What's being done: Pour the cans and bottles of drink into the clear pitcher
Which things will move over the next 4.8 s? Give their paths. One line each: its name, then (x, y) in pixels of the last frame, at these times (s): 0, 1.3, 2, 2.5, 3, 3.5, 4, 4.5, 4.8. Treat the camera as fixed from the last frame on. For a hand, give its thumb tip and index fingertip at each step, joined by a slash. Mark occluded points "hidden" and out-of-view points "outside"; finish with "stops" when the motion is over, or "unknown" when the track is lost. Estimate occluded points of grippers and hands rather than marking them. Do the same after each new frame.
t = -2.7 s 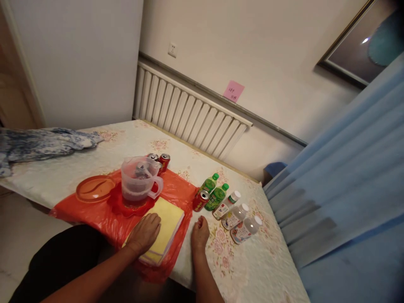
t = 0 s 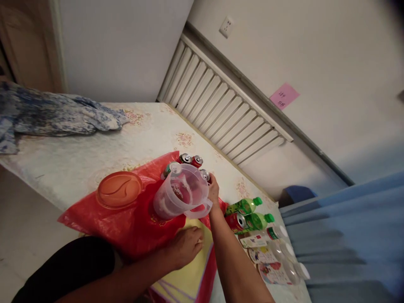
red drink can with yellow lettering: (205, 178) (210, 242) (208, 248) (207, 248) (207, 252) (200, 260) (194, 254) (190, 214) (189, 209)
clear plastic pitcher: (179, 193) (179, 193) (179, 193) (179, 193) (179, 193) (179, 193) (201, 178) (241, 205) (241, 230)
left hand: (200, 243)/(201, 245) (204, 257)/(211, 230) (199, 262)/(209, 239) (198, 263)/(209, 238) (197, 273)/(209, 239) (183, 288)/(200, 253) (177, 284)/(200, 244) (182, 232)/(193, 203) (182, 225)/(192, 200)
right hand: (198, 180)/(202, 174) (224, 241)/(223, 233) (221, 246)/(223, 248) (220, 247)/(222, 250) (228, 233)/(227, 234) (207, 205)/(198, 214) (236, 182)/(239, 200) (278, 199)/(287, 220) (278, 216)/(287, 235)

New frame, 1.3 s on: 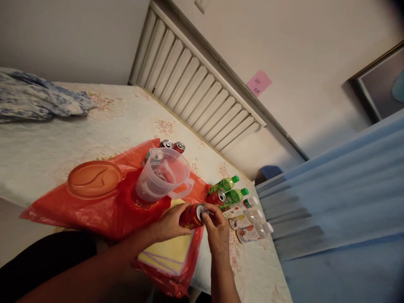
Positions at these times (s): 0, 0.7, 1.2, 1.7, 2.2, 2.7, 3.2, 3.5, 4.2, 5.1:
red drink can with yellow lettering: (193, 216) (191, 221) (190, 222) (191, 225) (184, 232) (178, 227) (172, 194) (171, 191) (168, 187) (168, 188)
clear plastic pitcher: (161, 176) (161, 176) (161, 176) (161, 176) (161, 177) (180, 159) (217, 180) (217, 200) (210, 206) (209, 203)
left hand: (189, 230)/(194, 207) (184, 234)/(193, 215) (183, 235)/(193, 214) (183, 243)/(192, 215) (170, 255)/(184, 227) (163, 252)/(183, 219) (165, 211)/(175, 185) (166, 205)/(174, 183) (164, 201)/(170, 180) (164, 201)/(170, 180)
right hand: (204, 213)/(204, 207) (202, 218)/(204, 219) (202, 218)/(203, 220) (208, 206)/(207, 208) (187, 184)/(180, 194) (211, 159)/(215, 176) (246, 170)/(253, 187) (246, 184)/(252, 198) (233, 185)/(231, 183) (225, 180)/(226, 179)

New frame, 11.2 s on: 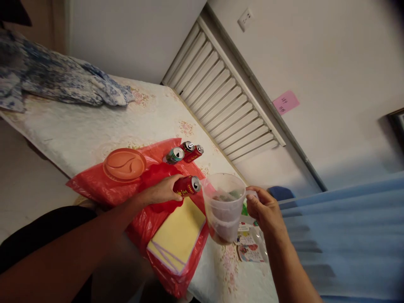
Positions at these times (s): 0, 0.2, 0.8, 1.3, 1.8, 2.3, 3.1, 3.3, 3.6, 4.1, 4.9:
red drink can with yellow lettering: (186, 186) (186, 181) (162, 151) (156, 152) (150, 181) (191, 231) (228, 251) (229, 243) (230, 230) (230, 221) (229, 220)
clear plastic pitcher: (224, 207) (223, 204) (194, 172) (185, 175) stops
left hand: (182, 197)/(189, 182) (181, 192)/(187, 175) (167, 163)/(158, 145) (161, 164)/(152, 147) (157, 193)/(145, 171) (191, 247)/(185, 216) (188, 224)/(190, 215) (186, 223)/(188, 215) stops
right hand: (247, 193)/(245, 191) (261, 187)/(253, 192) (227, 175)/(225, 186) (213, 182)/(207, 189) (214, 182)/(203, 186) (190, 251)/(200, 219) (227, 253)/(229, 243) (229, 244)/(232, 236) (228, 230)/(233, 225) (227, 223)/(232, 219) (223, 225)/(229, 222)

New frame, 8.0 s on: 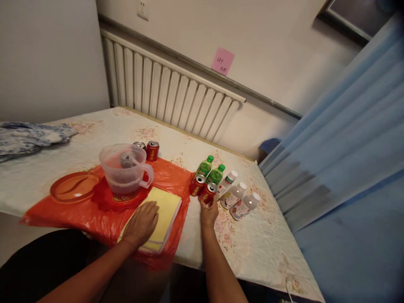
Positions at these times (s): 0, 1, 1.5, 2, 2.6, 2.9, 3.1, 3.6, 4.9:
left hand: (157, 213)/(160, 209) (157, 213)/(160, 209) (157, 213)/(160, 209) (156, 213)/(160, 209) (156, 213)/(159, 208) (157, 213)/(159, 209) (157, 213)/(159, 209) (156, 214)/(159, 209) (163, 203)/(168, 202)

